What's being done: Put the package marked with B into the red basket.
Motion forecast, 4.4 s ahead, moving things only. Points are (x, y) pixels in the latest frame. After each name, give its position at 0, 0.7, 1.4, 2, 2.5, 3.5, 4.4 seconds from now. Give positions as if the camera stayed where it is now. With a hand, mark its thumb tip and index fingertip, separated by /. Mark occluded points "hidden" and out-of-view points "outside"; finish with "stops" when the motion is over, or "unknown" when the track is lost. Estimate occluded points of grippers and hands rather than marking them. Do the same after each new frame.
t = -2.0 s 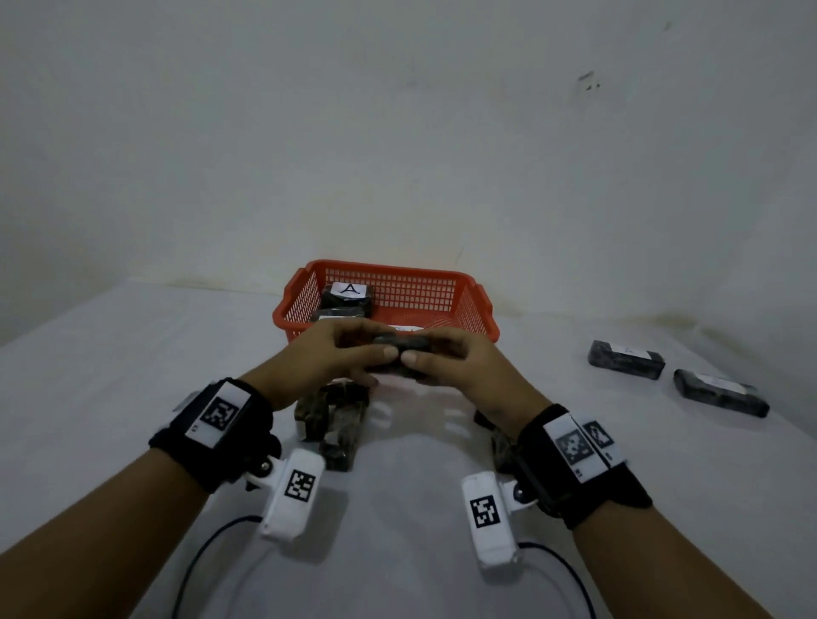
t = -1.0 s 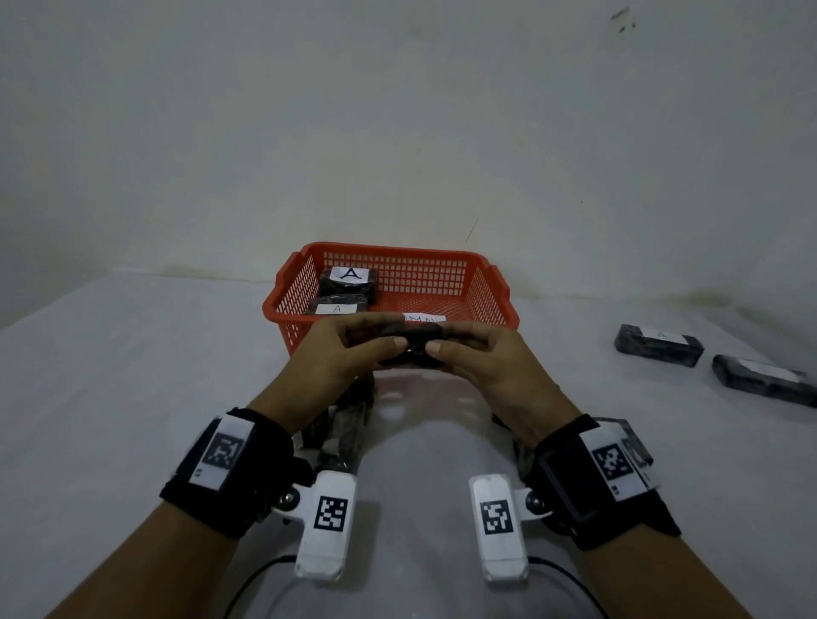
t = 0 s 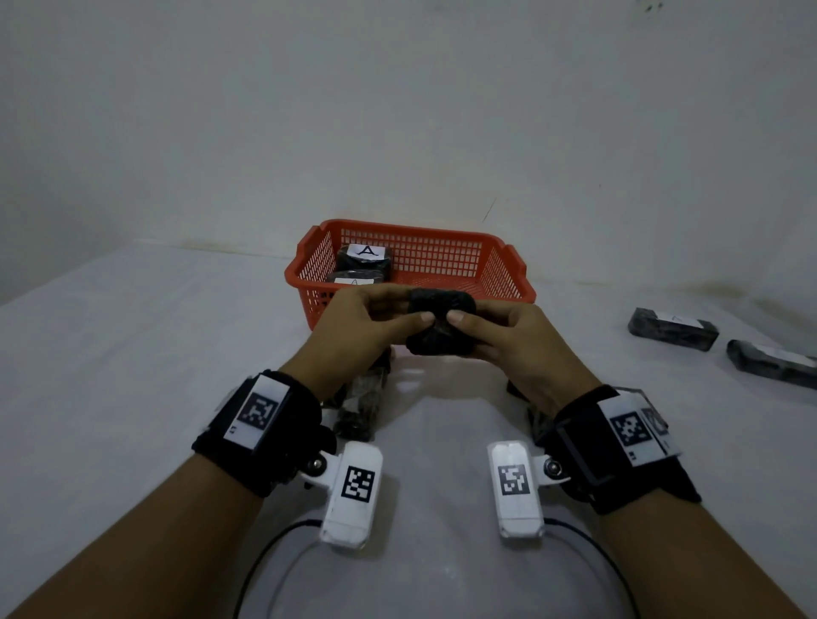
small black package marked B: (440, 322) (439, 322) (437, 315) (434, 320) (438, 330) (438, 304) (441, 304)
left hand: (426, 315)/(429, 289) (425, 318)/(427, 290) (424, 313)/(431, 293) (421, 331)/(424, 285) (424, 316)/(431, 291) (415, 322)/(420, 281) (427, 306)/(427, 280)
right hand: (453, 314)/(444, 308) (452, 317)/(445, 298) (451, 321)/(440, 299) (443, 331)/(442, 293) (449, 319)/(440, 308) (471, 294)/(442, 292) (455, 315)/(444, 296)

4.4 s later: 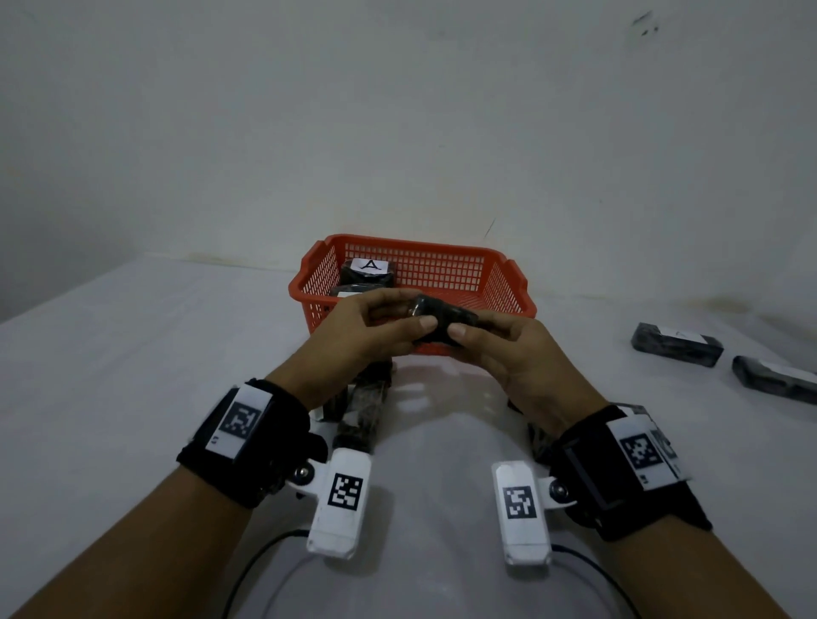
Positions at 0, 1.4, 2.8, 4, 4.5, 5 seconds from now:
small black package marked B: (443, 320) (442, 324) (435, 250) (429, 278) (426, 283) (426, 284)
left hand: (428, 322)/(429, 297) (427, 339)/(428, 298) (426, 240)/(423, 246) unknown
right hand: (457, 332)/(445, 312) (454, 340)/(453, 308) (449, 242)/(445, 250) (429, 267)/(435, 266) (429, 276)/(439, 280) (445, 230)/(454, 238)

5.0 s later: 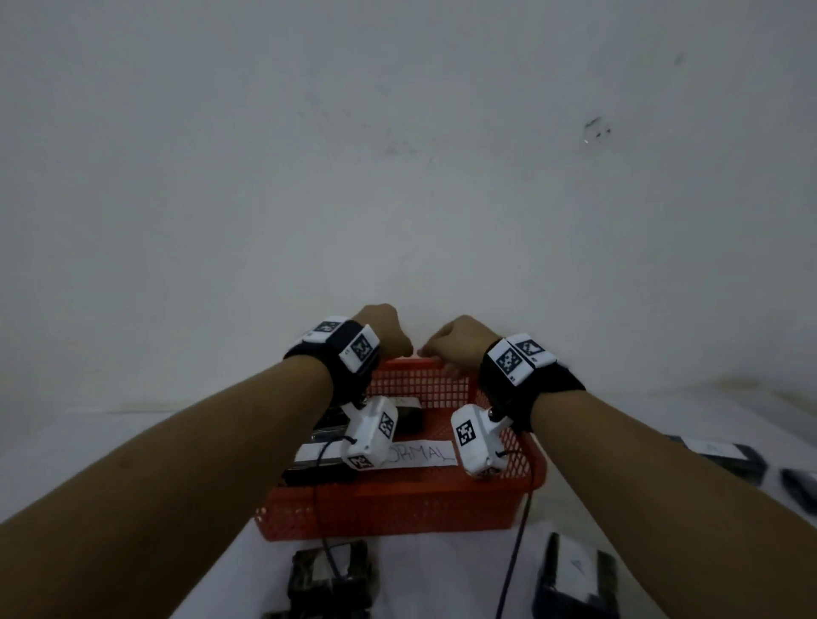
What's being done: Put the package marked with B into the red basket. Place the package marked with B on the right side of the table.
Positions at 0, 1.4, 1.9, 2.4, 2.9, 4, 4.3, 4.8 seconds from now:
large dark wrapped package marked B: hidden outside (563, 535) (433, 529) (422, 530) (441, 568) (442, 577) (435, 560)
left hand: (408, 354)/(392, 354) outside (548, 541)/(547, 517) (417, 535)/(421, 495) (401, 563)/(410, 511) (421, 591)/(427, 527) (419, 587)/(430, 531) (404, 594)/(404, 512)
right hand: (418, 353)/(430, 358) outside (601, 540)/(587, 490) (448, 512)/(438, 493) (454, 566)/(446, 518) (477, 570)/(451, 527) (473, 561)/(443, 532) (458, 586)/(440, 513)

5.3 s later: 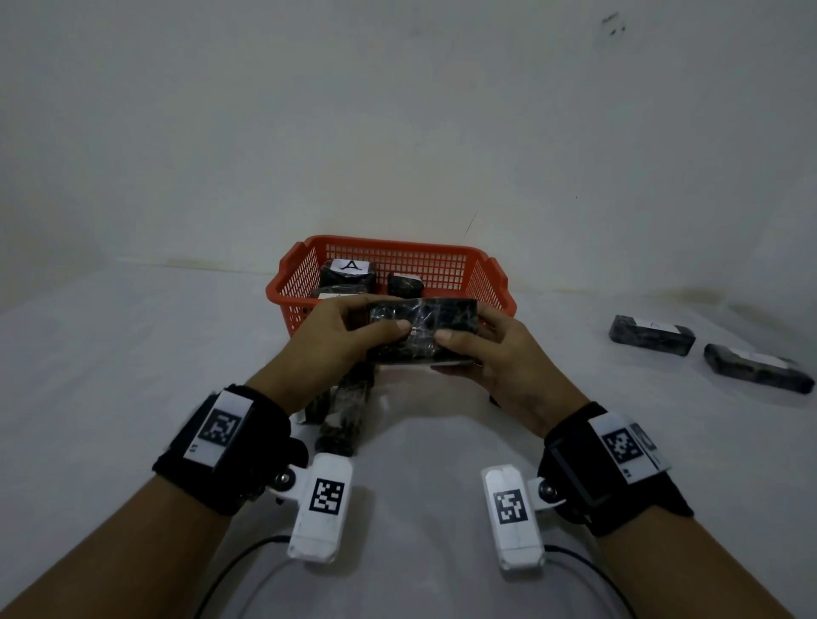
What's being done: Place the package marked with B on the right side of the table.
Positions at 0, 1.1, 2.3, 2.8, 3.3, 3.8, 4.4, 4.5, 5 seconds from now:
large dark wrapped package marked B: (423, 331) (429, 344) (439, 327) (447, 325) (443, 343) (435, 346) (431, 349) (439, 345) (444, 347)
left hand: (405, 324)/(411, 304) (415, 326)/(421, 310) (415, 355)/(411, 303) (426, 354)/(417, 306) (430, 340)/(436, 322) (436, 361)/(417, 295) (425, 347)/(414, 279) (427, 369)/(425, 294) (434, 341)/(439, 321)
right hand: (443, 333)/(438, 308) (445, 336)/(439, 319) (482, 311)/(466, 290) (464, 314)/(442, 310) (450, 326)/(429, 322) (438, 338)/(437, 301) (451, 321)/(441, 302) (454, 319)/(432, 325) (444, 329)/(437, 316)

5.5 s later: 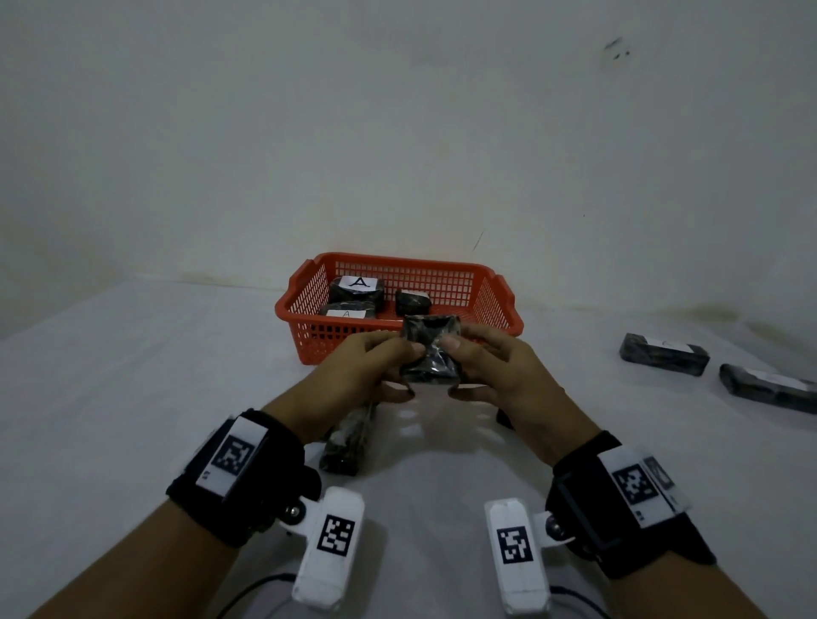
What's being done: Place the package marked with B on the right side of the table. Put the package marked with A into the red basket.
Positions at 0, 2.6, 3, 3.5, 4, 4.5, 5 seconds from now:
large dark wrapped package marked B: (430, 350) (705, 394) stops
small dark wrapped package marked A: hidden (352, 381) (352, 381) (352, 381) (358, 376) (356, 352) (370, 317)
left hand: (421, 343)/(434, 341) (679, 365)/(662, 369) (625, 338)/(589, 351) (365, 362)/(350, 367) (346, 386)/(342, 380) (351, 368)/(359, 345) (349, 325)/(362, 307)
right hand: (444, 339)/(440, 324) (741, 375)/(760, 394) (695, 291)/(709, 274) (396, 378)/(400, 322) (366, 394)/(364, 373) (360, 361)/(366, 345) (386, 322)/(388, 306)

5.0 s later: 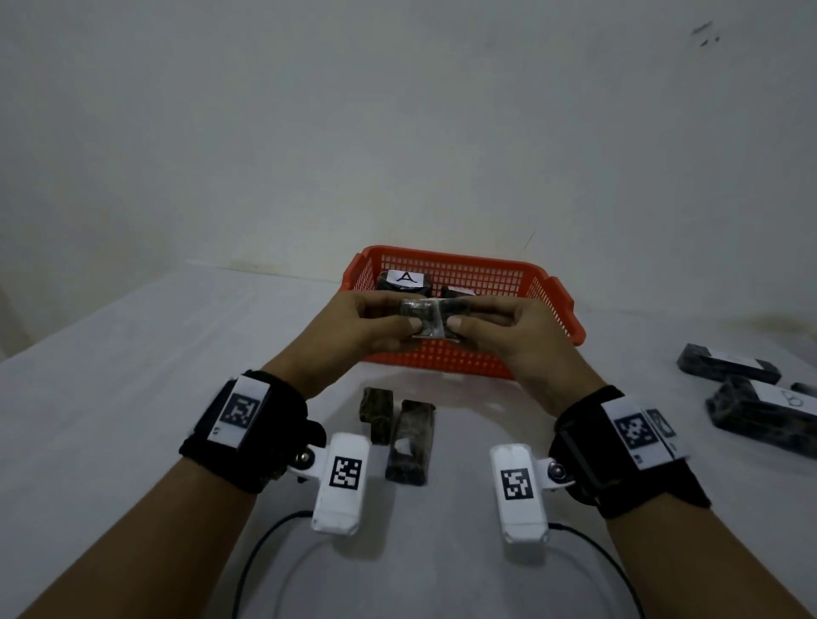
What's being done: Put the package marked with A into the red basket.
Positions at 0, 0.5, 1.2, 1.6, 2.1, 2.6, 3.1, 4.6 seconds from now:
small dark wrapped package marked A: (434, 318) (444, 336) (440, 338) (448, 347) (445, 341) (449, 348) (442, 346) (446, 342)
left hand: (413, 326)/(426, 307) (422, 336)/(431, 319) (430, 350)/(430, 308) (424, 343)/(432, 326) (426, 357)/(430, 324) (425, 347)/(431, 323) (422, 359)/(428, 321) (434, 339)/(434, 318)
right hand: (451, 324)/(451, 306) (463, 344)/(461, 319) (464, 343)/(451, 331) (462, 346)/(455, 332) (462, 335)/(448, 331) (464, 344)/(460, 329) (465, 335)/(449, 337) (451, 344)/(438, 329)

